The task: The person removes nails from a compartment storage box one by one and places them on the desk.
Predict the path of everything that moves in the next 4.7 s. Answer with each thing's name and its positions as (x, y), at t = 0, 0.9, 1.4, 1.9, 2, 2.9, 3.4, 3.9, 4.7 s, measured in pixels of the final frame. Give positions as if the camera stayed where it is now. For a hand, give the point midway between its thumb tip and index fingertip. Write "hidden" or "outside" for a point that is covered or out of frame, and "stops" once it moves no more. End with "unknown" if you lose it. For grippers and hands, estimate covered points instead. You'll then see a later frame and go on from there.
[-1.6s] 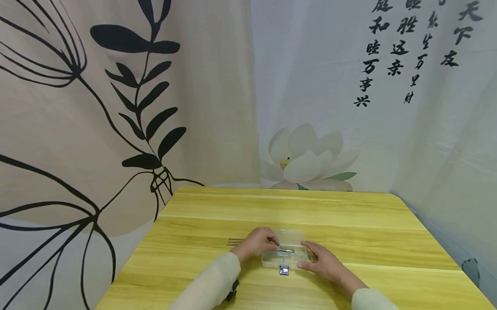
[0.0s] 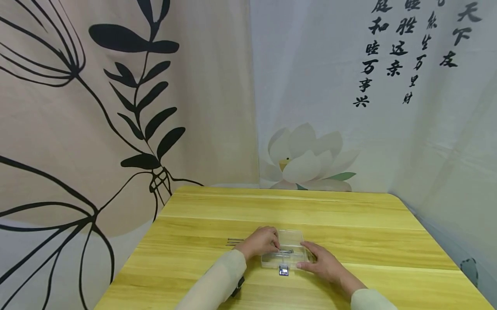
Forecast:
thin steel nail: (283, 251) (277, 236) (270, 232) (262, 230) (260, 230) (246, 228) (238, 235) (235, 242) (235, 246)
left hand: (275, 252) (269, 239) (260, 233) (253, 231) (251, 231) (239, 229) (231, 236) (229, 240) (228, 245)

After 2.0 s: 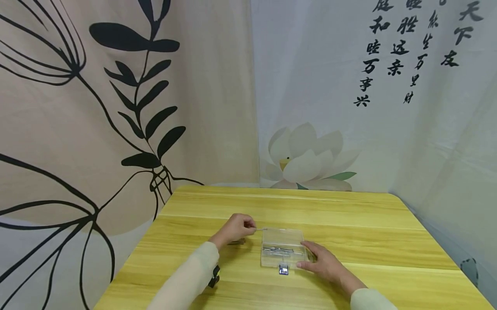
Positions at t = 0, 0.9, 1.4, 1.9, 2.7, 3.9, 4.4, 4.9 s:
thin steel nail: (260, 229) (246, 227) (239, 234) (236, 242) (235, 245) stops
left hand: (251, 230) (239, 229) (231, 235) (229, 239) (229, 245) (228, 241) (243, 233) (260, 233)

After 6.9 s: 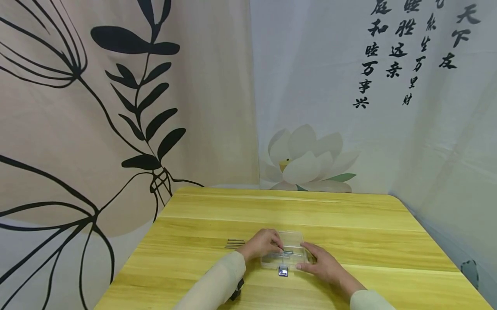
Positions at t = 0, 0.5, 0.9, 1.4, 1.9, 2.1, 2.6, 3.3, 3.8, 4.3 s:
thin steel nail: hidden hidden hidden (283, 249) (281, 238) (277, 237) (265, 234) (245, 234) (236, 242) (234, 248)
left hand: (278, 252) (277, 252) (277, 252) (279, 249) (278, 239) (275, 238) (261, 235) (242, 234) (234, 240) (231, 246)

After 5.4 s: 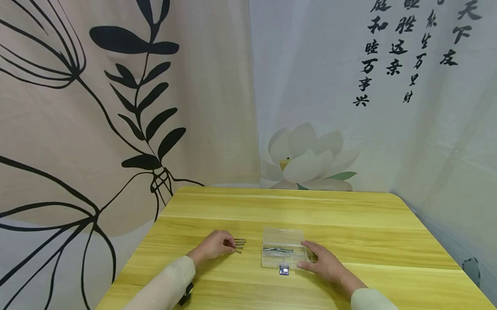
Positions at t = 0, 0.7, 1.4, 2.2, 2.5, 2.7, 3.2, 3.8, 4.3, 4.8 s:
left hand: (230, 250) (231, 248) (238, 236) (262, 236) (269, 239) (273, 241) (277, 247) (278, 250) stops

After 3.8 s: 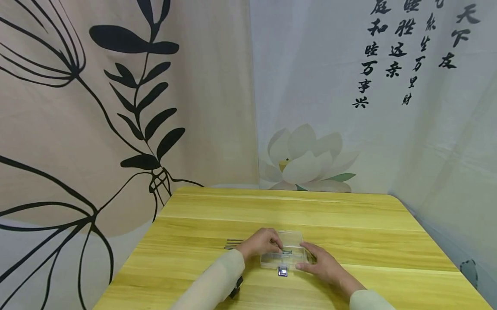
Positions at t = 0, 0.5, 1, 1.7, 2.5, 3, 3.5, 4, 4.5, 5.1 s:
thin steel nail: hidden hidden (281, 252) (284, 244) (271, 235) (259, 229) (247, 228) (238, 229) (236, 234) (236, 237)
left hand: (277, 251) (277, 252) (276, 253) (279, 245) (267, 235) (255, 229) (243, 227) (234, 228) (234, 233) (234, 236)

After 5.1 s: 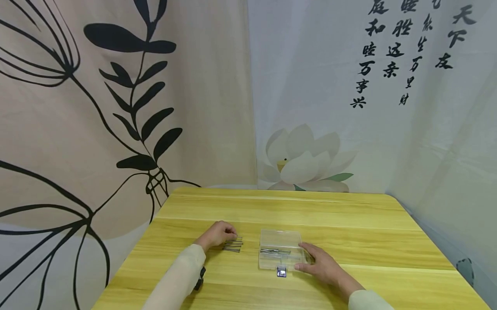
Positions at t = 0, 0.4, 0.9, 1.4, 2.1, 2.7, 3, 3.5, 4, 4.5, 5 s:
left hand: (232, 237) (232, 237) (232, 235) (232, 231) (239, 226) (252, 230) (259, 233) (269, 240) (273, 246) (274, 249) (272, 251)

